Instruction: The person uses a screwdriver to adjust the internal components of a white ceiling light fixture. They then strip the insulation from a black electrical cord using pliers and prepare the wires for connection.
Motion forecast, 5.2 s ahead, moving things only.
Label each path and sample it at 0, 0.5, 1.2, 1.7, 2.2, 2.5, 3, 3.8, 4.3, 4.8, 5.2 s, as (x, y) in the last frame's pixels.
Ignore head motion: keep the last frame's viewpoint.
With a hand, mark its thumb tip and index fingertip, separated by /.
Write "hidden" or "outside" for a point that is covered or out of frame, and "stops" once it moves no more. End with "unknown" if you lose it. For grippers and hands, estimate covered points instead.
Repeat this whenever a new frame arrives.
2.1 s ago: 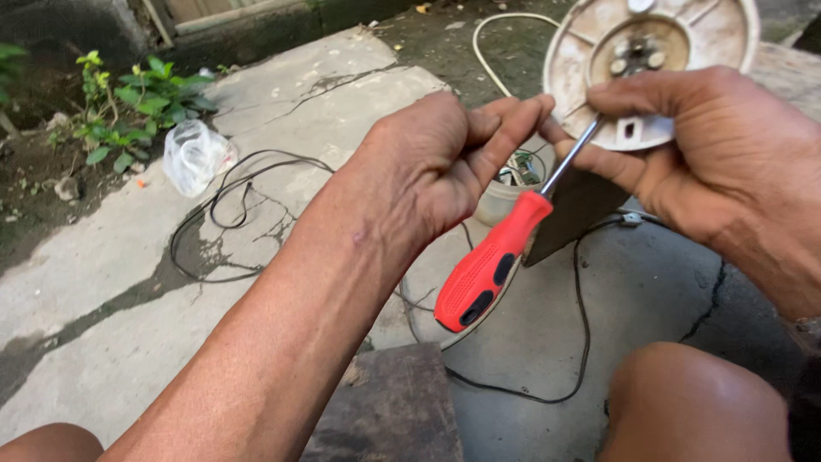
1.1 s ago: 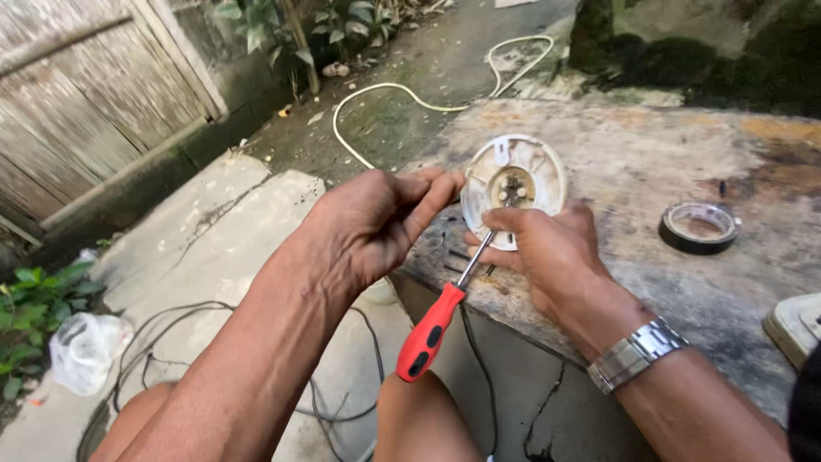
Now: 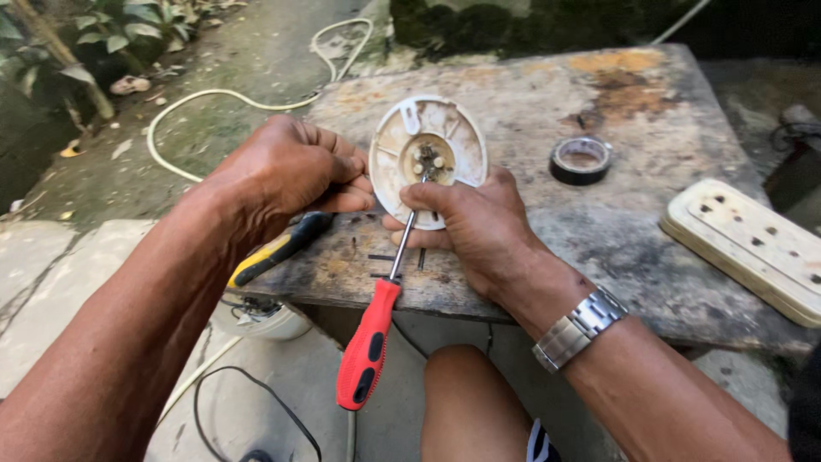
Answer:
white round light fixture: (427, 160) (470, 104) (502, 111) (479, 111) (505, 108) (543, 119) (549, 119) (624, 112) (642, 112) (708, 127) (699, 100)
red-handled screwdriver: (377, 321) (385, 269) (440, 277) (431, 279) (450, 269) (483, 269) (486, 260) (521, 238) (541, 234) (586, 240) (555, 228)
left hand: (360, 167)/(367, 173) (367, 141)/(374, 141) (371, 132)/(379, 134) (364, 133)/(371, 139) (395, 121)/(401, 126) (433, 122)/(435, 125) (425, 108)/(436, 113) (501, 148)/(513, 138) (485, 121)/(498, 124) (573, 243)/(513, 224) (549, 214)/(520, 214)
right hand: (406, 194)/(403, 174) (429, 160)/(429, 151) (436, 145)/(443, 126) (430, 143)/(441, 130) (452, 140)/(456, 125) (479, 150)/(484, 139) (481, 161)/(489, 141) (550, 155)/(572, 144) (563, 154)/(587, 147) (625, 159)/(637, 148) (653, 121)/(635, 127)

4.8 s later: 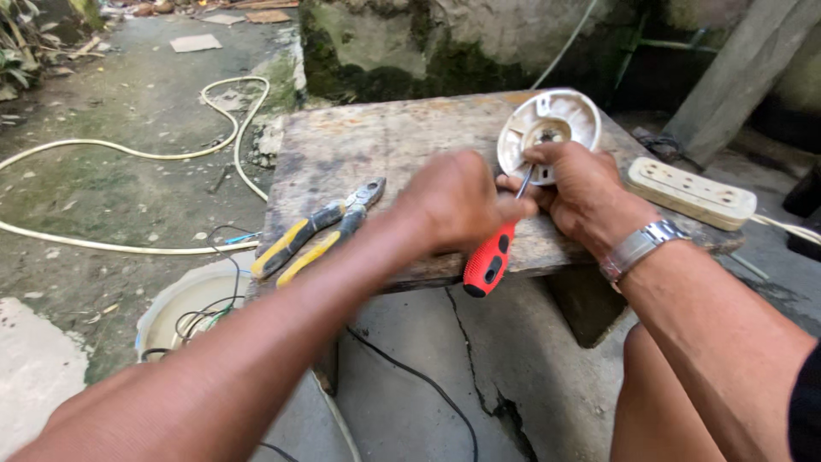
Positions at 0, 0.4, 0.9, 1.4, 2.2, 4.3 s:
white round light fixture: (549, 136) (537, 120) (498, 140) (488, 159) (487, 139) (471, 162)
red-handled screwdriver: (498, 239) (482, 232) (399, 204) (396, 226) hidden (321, 279)
left hand: (521, 209)/(469, 214) (503, 188)/(477, 199) (406, 166)/(393, 161) (399, 177)/(381, 180) (420, 180)/(417, 208) outside
right hand: (529, 147)/(530, 142) (538, 118)/(524, 129) (497, 137)/(502, 142) (502, 139)/(507, 144) (512, 139)/(550, 151) unknown

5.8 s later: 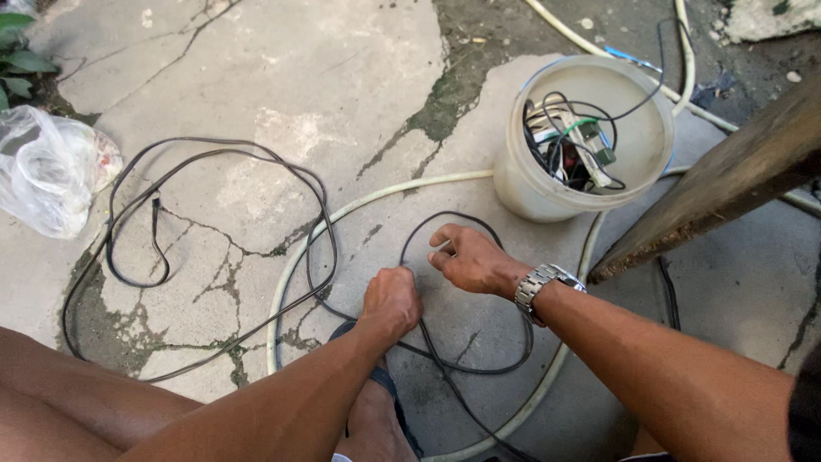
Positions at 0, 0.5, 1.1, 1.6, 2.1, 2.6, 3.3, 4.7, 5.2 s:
long black electrical cord: (408, 282) (419, 257) (512, 141) outside outside outside outside (533, 161) outside
left hand: (408, 299)/(404, 293) (422, 246)/(420, 255) (538, 157)/(532, 168) unknown
right hand: (430, 259)/(436, 243) (426, 241)/(428, 251) outside unknown

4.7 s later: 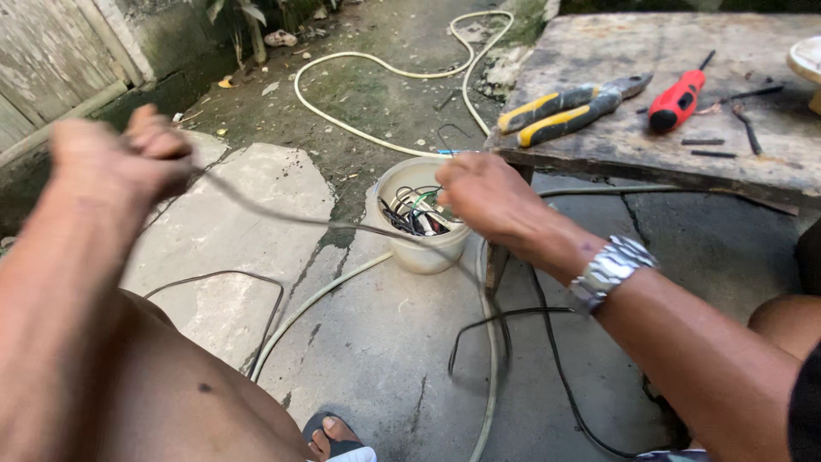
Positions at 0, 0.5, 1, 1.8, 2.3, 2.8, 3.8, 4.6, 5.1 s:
long black electrical cord: (327, 223) (373, 130) (400, 119) (406, 86) (433, 150) (388, 44) (448, 154) (494, 154) (528, 117)
left hand: (117, 134)/(153, 114) (210, 118)/(228, 119) (356, 71)/(377, 57) (383, 35)/(398, 26) (180, 152)/(199, 148) (289, 13)/outside (235, 111)/(266, 97) (308, 124)/(324, 120) outside/(335, 1)
right hand: (450, 171)/(437, 186) (522, 103)/(537, 148) (451, 124)/(447, 155) (422, 98)/(432, 153) (657, 191)/(662, 229) (385, 78)/(438, 9) (676, 223)/(692, 254) (657, 160)/(643, 228) (691, 237)/(695, 269)

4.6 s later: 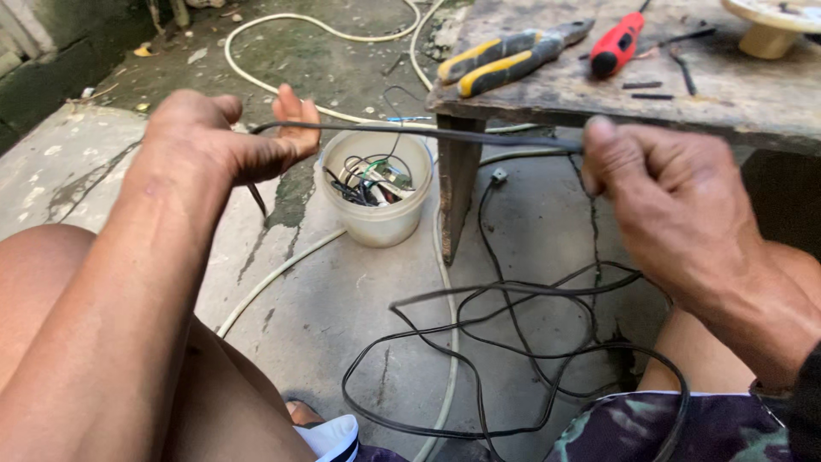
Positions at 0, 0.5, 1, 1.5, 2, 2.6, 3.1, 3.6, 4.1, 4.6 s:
long black electrical cord: (443, 133) (473, 91) (718, 64) (753, 130) (791, 96) (808, 129) (815, 132) (811, 145) (784, 162) (800, 125)
left hand: (237, 116)/(256, 110) outside outside outside outside outside outside outside outside outside
right hand: (603, 126)/(594, 196) (639, 199)/(644, 229) outside/(606, 38) outside/(649, 33) outside outside outside outside outside outside

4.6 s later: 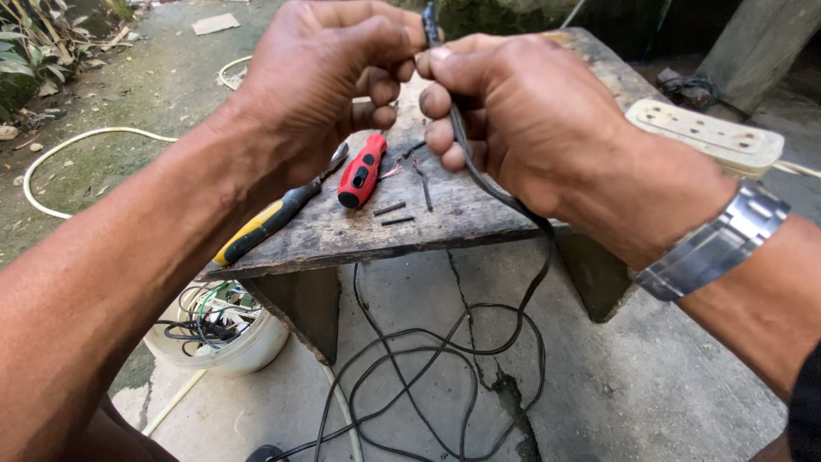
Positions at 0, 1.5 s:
long black electrical cord: (546, 234) (564, 229)
left hand: (411, 36)/(415, 46) (421, 54)/(422, 49)
right hand: (440, 52)/(419, 75) (443, 38)/(454, 46)

